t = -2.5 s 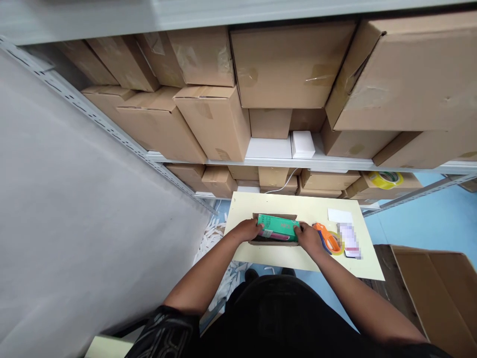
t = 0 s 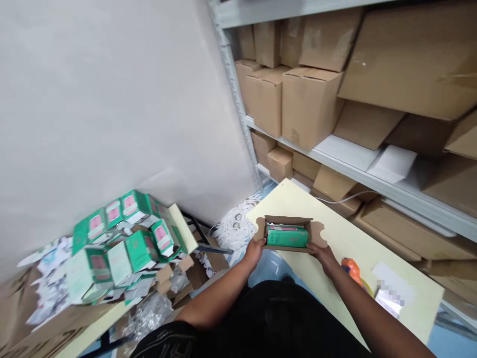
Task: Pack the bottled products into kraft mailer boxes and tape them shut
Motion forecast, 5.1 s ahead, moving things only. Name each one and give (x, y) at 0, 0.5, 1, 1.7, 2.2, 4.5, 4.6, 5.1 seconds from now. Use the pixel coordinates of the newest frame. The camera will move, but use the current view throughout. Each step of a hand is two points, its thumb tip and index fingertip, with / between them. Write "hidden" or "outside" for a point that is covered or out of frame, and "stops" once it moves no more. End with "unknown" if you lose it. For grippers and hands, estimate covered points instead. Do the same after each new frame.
kraft mailer box: (288, 234) (218, 239) (132, 275) (118, 291) (118, 291) (308, 220) stops
green product carton: (287, 238) (217, 246) (133, 281) (117, 300) (115, 299) (304, 219) (303, 218) (307, 215)
crumpled white paper filler: hidden hidden hidden hidden (18, 326) (316, 234) stops
left hand: (266, 237)/(265, 229) (185, 260)/(196, 249) (39, 310)/(49, 303) (51, 300)/(59, 292) outside/(18, 317) (289, 209)/(293, 204) (289, 212)/(294, 205) (289, 222)/(295, 212)
right hand: (307, 241)/(308, 238) (247, 236)/(251, 231) (160, 265)/(168, 256) (142, 279)/(155, 266) (144, 274)/(155, 264) (325, 242)/(331, 240) (320, 242)/(330, 240) (311, 240)/(318, 236)

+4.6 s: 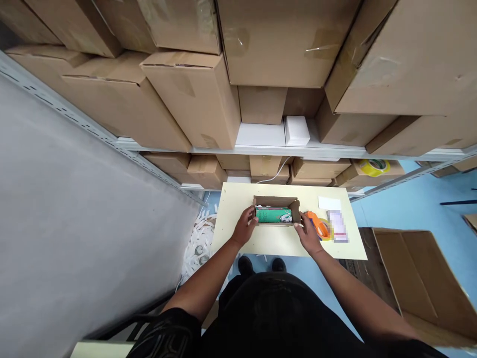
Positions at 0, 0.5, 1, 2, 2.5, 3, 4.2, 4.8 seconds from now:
orange and blue tape dispenser: (319, 227) (319, 227) (319, 227) (319, 227) (315, 223) (323, 225) (268, 211) (275, 209)
left hand: (256, 218)/(255, 207) (261, 224)/(260, 211) (257, 205)/(257, 193) (258, 218)/(264, 213) (258, 218)/(263, 212) (258, 217)/(263, 212) (255, 210)/(256, 212) (239, 211)/(242, 210)
right hand: (295, 222)/(297, 212) (287, 224)/(288, 216) (286, 217)/(292, 210) (288, 218)/(291, 210) (314, 233)/(317, 231) (326, 226)/(324, 230) (269, 212)/(283, 214) (275, 208)/(286, 211)

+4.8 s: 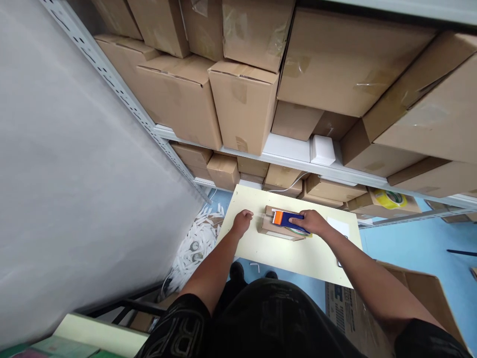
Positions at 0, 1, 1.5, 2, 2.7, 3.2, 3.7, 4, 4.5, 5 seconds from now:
orange and blue tape dispenser: (289, 221) (290, 222) (289, 222) (290, 221) (298, 219) (341, 230) (326, 231) (324, 244) (317, 240) (323, 244)
left hand: (251, 215)/(253, 215) (255, 216)/(258, 217) (261, 217)/(262, 218) (270, 238)/(274, 209) (271, 234)/(277, 210) (272, 233)/(277, 209) (273, 234)/(277, 209) (273, 234)/(277, 209) (268, 221)/(265, 206) (266, 231)/(264, 220)
right hand: (289, 220)/(299, 224) (289, 220)/(295, 224) (289, 220)/(296, 226) (289, 220)/(295, 225) (295, 219)/(307, 225) (339, 229)/(350, 237) (318, 227)/(327, 234) (319, 232)/(322, 241) (312, 246)/(314, 251) (301, 245)/(304, 231)

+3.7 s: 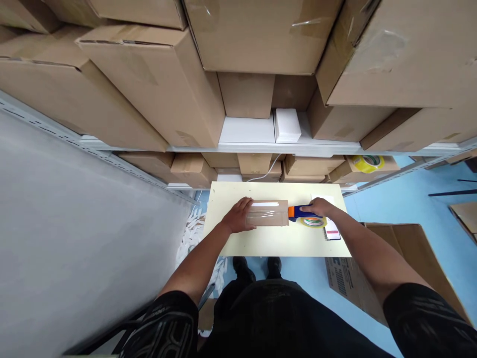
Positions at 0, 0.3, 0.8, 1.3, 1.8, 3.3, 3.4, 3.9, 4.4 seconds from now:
orange and blue tape dispenser: (306, 214) (307, 226) (300, 224) (305, 227) (305, 227) (301, 250) (300, 251) (313, 255) (298, 259)
left hand: (254, 228)/(254, 201) (255, 229)/(254, 201) (247, 216)/(241, 201) (247, 226)/(245, 214) (246, 216)/(246, 220) (287, 233)/(281, 237) (287, 235)/(280, 238) (299, 216)/(295, 217) (286, 218)/(287, 217)
right hand: (299, 210)/(310, 214) (302, 214)/(307, 222) (297, 230)/(301, 233) (286, 232)/(287, 216) (282, 213)/(283, 219) (305, 256)/(308, 257) (303, 253)/(309, 259) (319, 248)/(309, 258) (304, 248)/(291, 252)

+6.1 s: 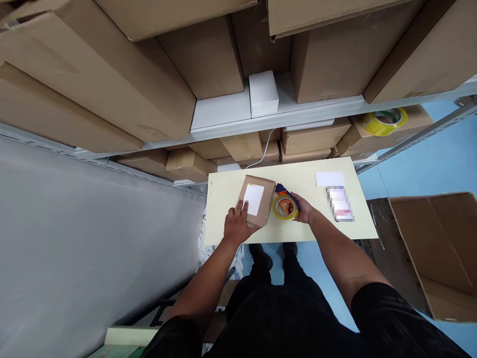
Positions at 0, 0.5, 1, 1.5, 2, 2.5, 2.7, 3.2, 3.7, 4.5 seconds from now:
orange and blue tape dispenser: (285, 203) (289, 215) (286, 202) (295, 250) (291, 220) (283, 197) (286, 197) (283, 230) (282, 200) (286, 250)
left hand: (258, 227)/(247, 201) (258, 234)/(251, 204) (267, 224)/(249, 201) (272, 219)/(252, 199) (275, 229)/(266, 209) (254, 215)/(243, 191) (256, 214)/(243, 191) (262, 214)/(246, 194) (255, 228)/(254, 208) (263, 223)/(255, 202)
right hand: (290, 194)/(282, 201) (294, 206)/(285, 213) (291, 192)/(283, 199) (297, 234)/(288, 242) (297, 211)/(287, 217) (284, 186)/(280, 195) (287, 186)/(281, 194) (291, 221)/(281, 224) (284, 190)/(278, 198) (290, 234)/(281, 239)

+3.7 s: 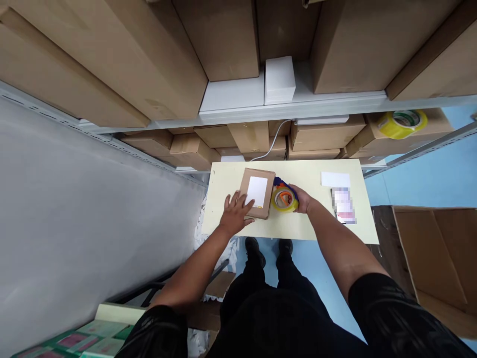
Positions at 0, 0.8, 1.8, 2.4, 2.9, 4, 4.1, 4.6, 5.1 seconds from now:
kraft mailer box: (257, 193) (255, 191) (248, 186) (250, 186) (250, 191) stops
orange and blue tape dispenser: (284, 196) (283, 246) (284, 191) (276, 228) (279, 189) (281, 237) (282, 235) (282, 232) (283, 230)
left hand: (254, 221)/(255, 201) (263, 216)/(257, 194) (251, 203)/(242, 183) (256, 203)/(244, 185) (255, 221)/(254, 199) (261, 218)/(255, 195) stops
right hand: (287, 186)/(280, 194) (289, 231)/(279, 234) (285, 180)/(280, 188) (284, 218)/(274, 219) (280, 177)/(275, 185) (279, 220)/(275, 229) (280, 218)/(277, 226) (279, 218)/(284, 229) unknown

